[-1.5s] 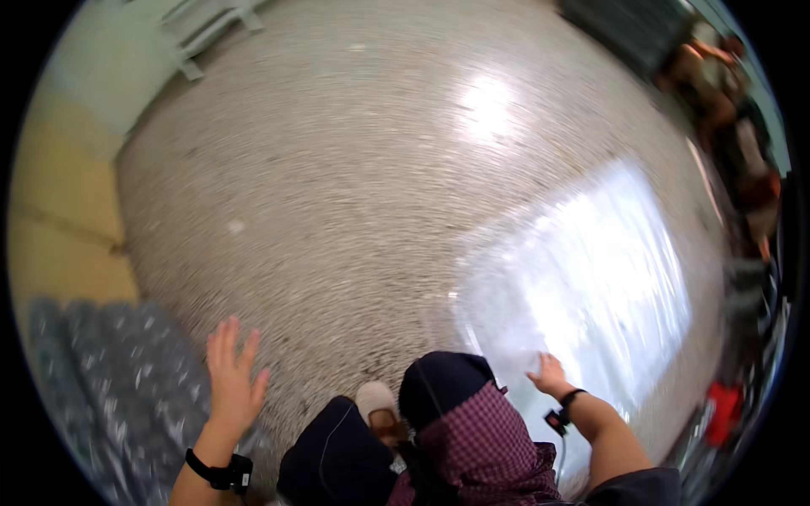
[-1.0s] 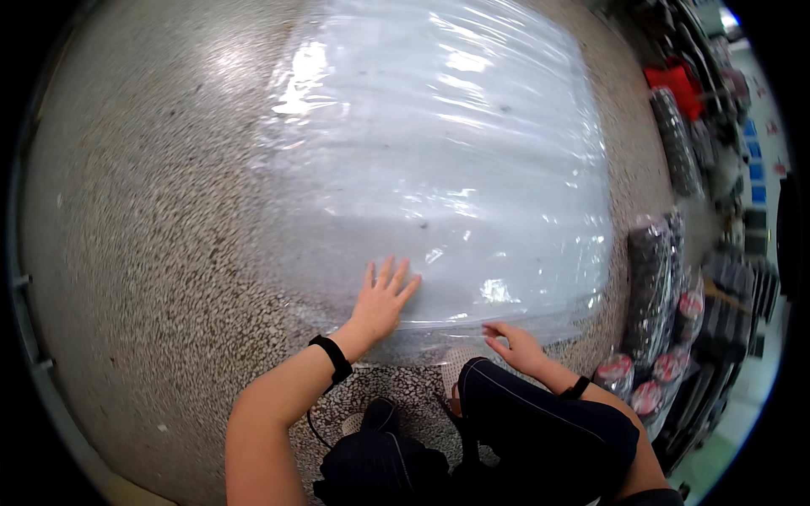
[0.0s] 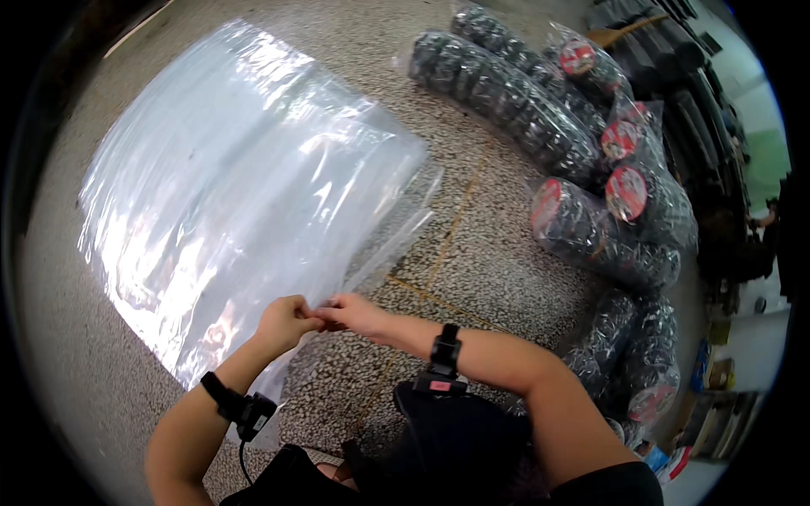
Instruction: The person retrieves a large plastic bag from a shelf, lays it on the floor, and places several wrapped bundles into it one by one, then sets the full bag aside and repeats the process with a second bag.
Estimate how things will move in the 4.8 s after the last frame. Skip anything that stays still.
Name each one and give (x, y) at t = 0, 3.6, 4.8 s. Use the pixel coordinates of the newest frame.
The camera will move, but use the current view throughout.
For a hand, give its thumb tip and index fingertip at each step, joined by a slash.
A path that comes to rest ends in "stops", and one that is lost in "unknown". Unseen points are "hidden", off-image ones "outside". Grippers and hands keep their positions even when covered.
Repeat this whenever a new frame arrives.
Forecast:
large clear plastic bag: (253, 209) (403, 234) (305, 188)
wrapped dark bundle: (605, 237) (342, 178) (201, 93)
left hand: (318, 323)/(307, 323) (305, 397)/(298, 380) (250, 350)/(237, 336)
right hand: (316, 311)/(314, 321) (349, 228)/(380, 197) (304, 280)/(286, 258)

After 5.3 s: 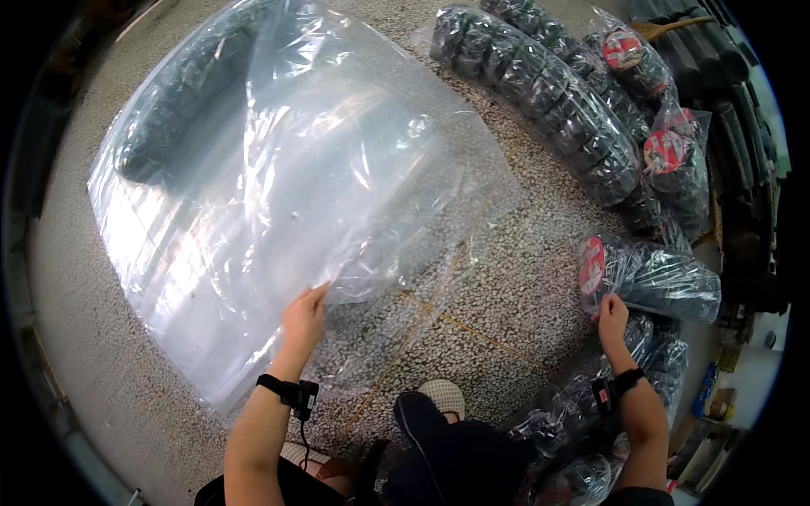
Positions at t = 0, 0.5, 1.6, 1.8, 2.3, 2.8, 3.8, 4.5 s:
large clear plastic bag: (304, 190) (275, 192) (250, 219) (295, 213) (320, 205) (279, 195) (302, 208) (321, 214)
wrapped dark bundle: (649, 278) (432, 268) (199, 152) (227, 145) stops
wrapped dark bundle: (589, 392) (589, 392) (589, 392) (589, 392) (589, 383) (484, 249) (372, 258) (278, 187)
left hand: (330, 303)/(327, 291) (334, 350)/(369, 317) (311, 444)/(290, 439) (327, 343)/(290, 288) (330, 324)/(333, 306) (326, 289)/(340, 264) (357, 387)/(334, 359) (393, 438)/(373, 438)
right hand: (602, 296)/(600, 309) (438, 268)/(447, 255) (203, 271)/(202, 237) (353, 312)/(342, 296) (537, 439)/(542, 451) (512, 262)/(529, 249) (437, 411)/(453, 360) (287, 311)/(259, 288)

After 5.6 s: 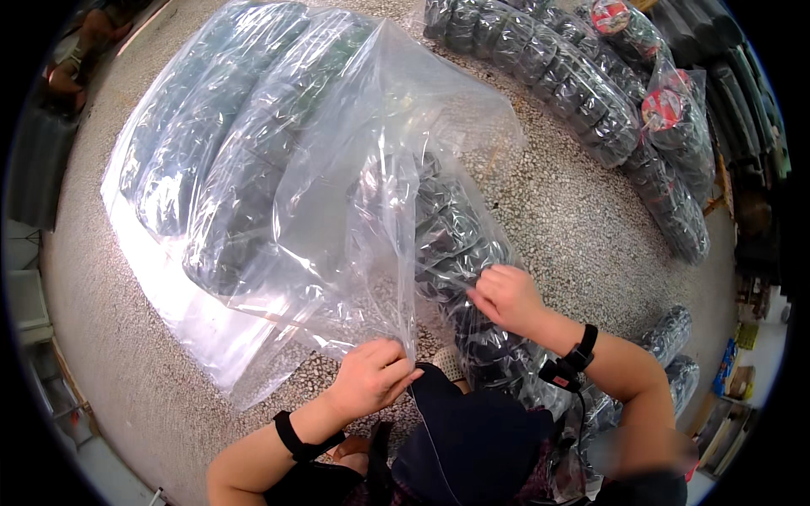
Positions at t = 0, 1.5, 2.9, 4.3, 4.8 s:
wrapped dark bundle: (456, 272) (358, 196) hidden hidden hidden
left hand: (418, 373)/(403, 371) (376, 323)/(383, 289) unknown
right hand: (470, 295)/(490, 296) (401, 347)/(382, 321) (72, 372)/(78, 381) outside outside

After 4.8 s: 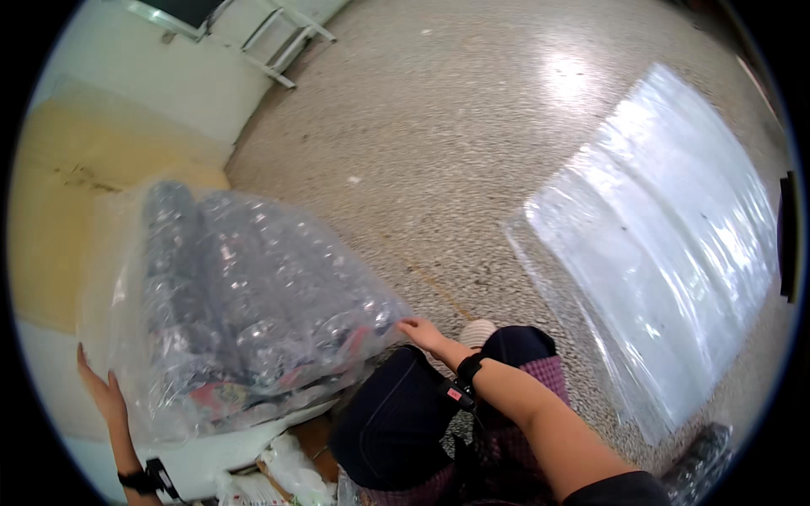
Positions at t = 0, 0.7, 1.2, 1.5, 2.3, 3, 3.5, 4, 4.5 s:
large clear plastic bag: (240, 310) (323, 255) hidden hidden hidden hidden hidden hidden hidden
large clear plastic bag: (652, 247) (652, 247) (657, 282) (671, 291) (663, 301) (659, 311) (668, 296) (673, 292) (668, 301)
wrapped dark bundle: outside outside outside outside outside outside (628, 485) (633, 455) outside
left hand: (103, 367)/(89, 347) (571, 305)/(583, 299) (603, 309)/(602, 306) (599, 381)/(601, 374) (637, 362)/(650, 359) (608, 411)/(618, 408) (647, 380)/(647, 383) (699, 353)/(704, 339) (656, 375)/(657, 373)
right hand: (397, 324)/(399, 320) (622, 388)/(636, 381) (569, 446)/(573, 443) (601, 401)/(596, 394) outside outside (603, 504)/(623, 503) (608, 465)/(623, 462) outside

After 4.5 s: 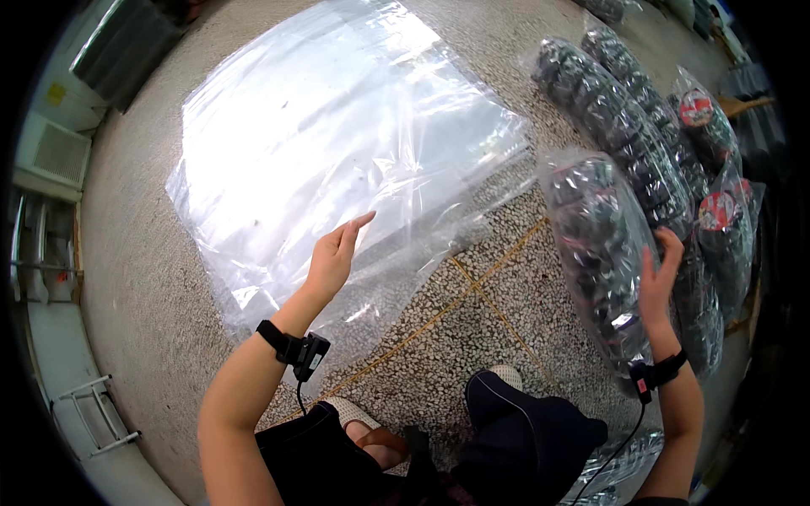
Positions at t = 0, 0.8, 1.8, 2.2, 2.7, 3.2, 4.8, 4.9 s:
large clear plastic bag: (348, 177) (400, 191) (417, 172) (380, 188) (450, 199) (467, 260) (471, 232) (453, 218)
wrapped dark bundle: (601, 259) (615, 250) (534, 264) (542, 270) (463, 222) (456, 239) (430, 148) (412, 117)
left hand: (355, 225)/(368, 217) (365, 325)/(376, 314) (451, 124)/(473, 113) (526, 176)/(532, 165) (384, 230)/(363, 211) (376, 482)/(375, 474) (427, 357)/(433, 346) (415, 421)/(431, 407)
right hand: (655, 246)/(660, 233) (514, 220)/(520, 204) (552, 305)/(577, 266) (599, 262)/(600, 279) (532, 189)/(511, 211) (543, 131)/(529, 162) (395, 213)/(443, 200) (357, 170)/(415, 136)

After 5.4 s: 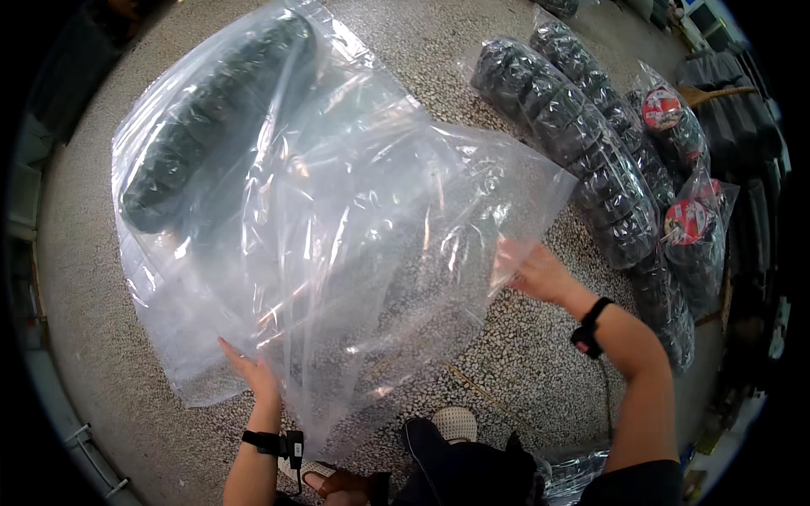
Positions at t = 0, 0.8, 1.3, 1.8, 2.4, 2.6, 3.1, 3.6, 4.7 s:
large clear plastic bag: (329, 221) (300, 200) (299, 203) (321, 254) (299, 276) (307, 267) (359, 251) (315, 244) (343, 269)
wrapped dark bundle: (576, 145) (507, 188) (455, 333) (317, 227) (211, 203) (213, 216) (269, 207) stops
wrapped dark bundle: (572, 474) (572, 474) (572, 474) hidden hidden hidden (571, 465) (570, 404) (386, 300)
left hand: (260, 356)/(231, 336) (354, 355)/(360, 340) (262, 248)/(300, 221) (380, 466)/(379, 436) (365, 480)/(363, 461) (325, 468)/(313, 453) (405, 373)/(402, 338) (366, 350)/(376, 334) (410, 454)/(388, 412)
right hand: (511, 276)/(499, 251) (554, 171)/(562, 179) (508, 404)/(523, 403) (365, 199)/(376, 186) (195, 260)/(245, 213) (242, 307)/(252, 252) (568, 464)/(577, 478) (585, 426)/(574, 451) (451, 390)/(454, 341)

